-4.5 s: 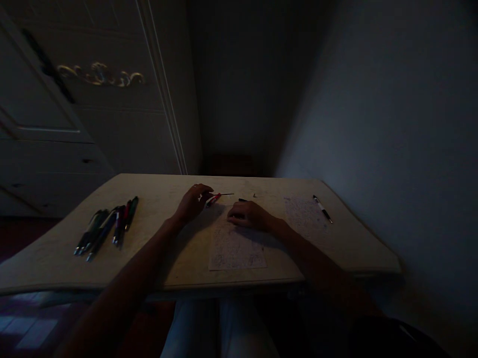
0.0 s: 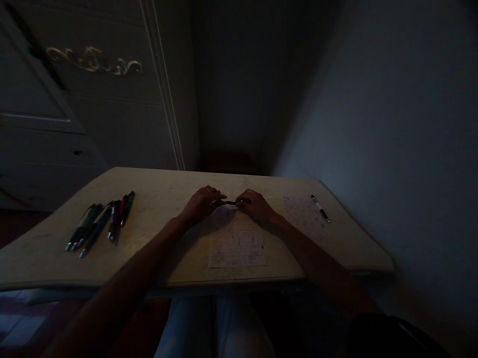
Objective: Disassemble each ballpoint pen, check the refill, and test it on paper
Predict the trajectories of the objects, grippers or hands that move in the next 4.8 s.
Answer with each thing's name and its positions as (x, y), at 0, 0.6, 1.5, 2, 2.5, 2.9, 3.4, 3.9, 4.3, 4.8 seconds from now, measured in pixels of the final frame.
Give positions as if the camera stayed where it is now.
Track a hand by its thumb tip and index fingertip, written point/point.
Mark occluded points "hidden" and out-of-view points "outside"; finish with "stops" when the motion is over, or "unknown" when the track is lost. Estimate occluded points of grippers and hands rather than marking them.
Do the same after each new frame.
black pen grip section: (232, 203) (246, 191) (247, 189) (244, 190) (243, 190) (243, 190) (244, 189) (244, 190) stops
thin pen refill: (225, 203) (238, 189) (238, 187) (235, 189) stops
left hand: (224, 203)/(227, 198) (222, 194)/(222, 192) (227, 188)/(226, 188) (225, 188)/(221, 186) (224, 184)/(221, 187) (225, 186)/(222, 188) stops
right hand: (236, 203)/(235, 204) (251, 193)/(249, 193) (252, 190)/(250, 191) (249, 191)/(247, 191) (247, 190)/(246, 191) stops

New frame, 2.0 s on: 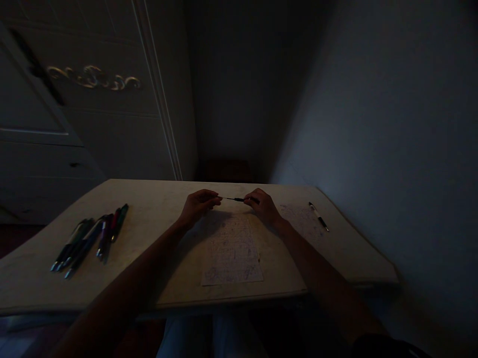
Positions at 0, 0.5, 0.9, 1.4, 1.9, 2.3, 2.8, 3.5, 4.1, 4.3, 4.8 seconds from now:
red pen barrel: hidden hidden hidden hidden hidden hidden hidden (212, 203) (209, 194) (210, 200) (213, 203)
black pen grip section: (240, 200) (240, 199) (239, 200) (240, 199) (240, 200) (239, 200) (238, 202) (250, 191) (246, 194) (245, 195) (243, 200)
thin pen refill: (231, 199) (229, 197) (228, 199) (228, 199) (228, 199) (228, 199) (227, 200) (241, 187) (237, 192) (235, 194) (233, 200)
left hand: (221, 198)/(217, 196) (219, 195)/(217, 197) (220, 196)/(218, 198) (220, 196)/(218, 199) (220, 196)/(218, 199) (220, 198)/(218, 199) (220, 199)/(220, 197) (213, 206)/(209, 207) (213, 196)/(208, 196) (215, 202)/(211, 200) (217, 204)/(213, 201)
right hand: (245, 200)/(244, 201) (243, 200)/(242, 200) (242, 200)/(242, 201) (243, 200)/(242, 200) (243, 200)/(243, 201) (243, 201)/(242, 202) (241, 202)/(240, 204) (254, 192)/(254, 193) (251, 195)/(250, 196) (250, 196)/(248, 197) (248, 200)/(246, 200)

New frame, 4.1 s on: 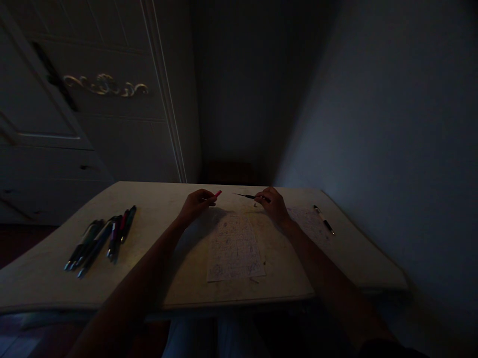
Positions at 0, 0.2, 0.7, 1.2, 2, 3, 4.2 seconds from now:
red pen barrel: (214, 196) (215, 203) (218, 205) (221, 207) (222, 206) (222, 205) (224, 209)
black pen grip section: (251, 197) (249, 198) (248, 203) (242, 206) stops
thin pen refill: (242, 195) (240, 197) (237, 202) (234, 207) hidden hidden hidden
left hand: (218, 198)/(214, 199) (220, 205)/(216, 202) (222, 206)/(218, 203) (224, 209)/(223, 207) (226, 208)/(224, 206) (226, 207)/(224, 204) (226, 209)/(229, 209)
right hand: (255, 197)/(254, 198) (255, 199)/(253, 200) (253, 203)/(251, 203) (247, 207)/(245, 207) (245, 206)/(244, 207) (246, 205)/(245, 205) (244, 207)/(244, 211)

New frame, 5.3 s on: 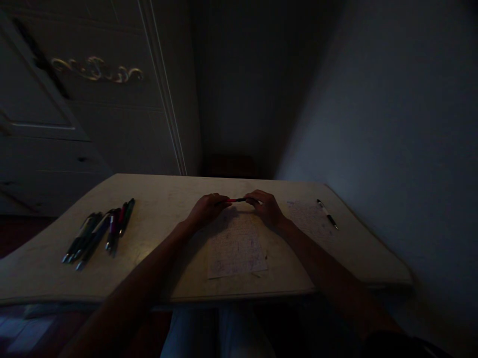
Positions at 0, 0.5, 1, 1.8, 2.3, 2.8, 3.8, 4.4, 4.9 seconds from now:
left hand: (229, 204)/(231, 202) (231, 204)/(230, 189) (224, 193)/(223, 197) (224, 189)/(221, 192) (227, 195)/(224, 189) (225, 193)/(222, 189) (222, 187)/(221, 199) stops

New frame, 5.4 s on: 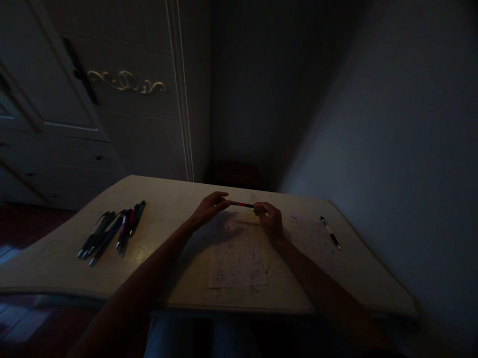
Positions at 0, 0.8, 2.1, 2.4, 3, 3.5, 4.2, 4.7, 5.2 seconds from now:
black pen grip section: (249, 206) hidden (240, 203) (240, 202) (241, 204) (244, 204) stops
small silver pen tip cone: hidden hidden (261, 209) (255, 205) (250, 206) (250, 205) hidden hidden hidden
left hand: (229, 202)/(229, 199) (232, 202)/(228, 208) (220, 198)/(220, 197) (220, 199)/(219, 197) (222, 200)/(220, 199) (222, 200)/(221, 199) (227, 200)/(221, 191) (226, 202)/(219, 186) (228, 205)/(223, 191)
right hand: (255, 205)/(252, 210) (246, 212)/(245, 210) (261, 208)/(259, 209) (256, 205)/(254, 204) stops

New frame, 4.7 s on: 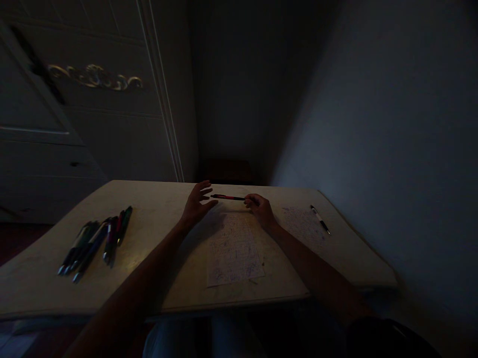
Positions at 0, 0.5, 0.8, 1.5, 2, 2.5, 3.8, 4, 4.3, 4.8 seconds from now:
red pen barrel: (223, 197) (220, 200) (221, 200) (223, 199) (224, 202) (224, 200) (200, 205) (200, 206) (201, 205) (209, 200)
black pen grip section: (240, 199) (238, 199) (239, 200) (240, 199) (240, 201) (240, 201) (212, 219) (213, 218) (213, 219) (220, 216)
left hand: (219, 200)/(210, 185) (220, 202)/(214, 189) (217, 194)/(217, 200) (214, 193)/(215, 203) (220, 203)/(219, 203) (221, 201)/(220, 202) (192, 187)/(195, 194) (195, 190)/(194, 195) (193, 192)/(195, 196) (202, 188)/(207, 194)
right hand: (246, 200)/(245, 200) (246, 201)/(244, 200) (246, 200)/(244, 200) (247, 200)/(246, 199) (248, 201)/(246, 201) (247, 203)/(244, 204) (245, 200)/(243, 209) (245, 199)/(243, 209) (244, 201)/(241, 211) (239, 205)/(239, 209)

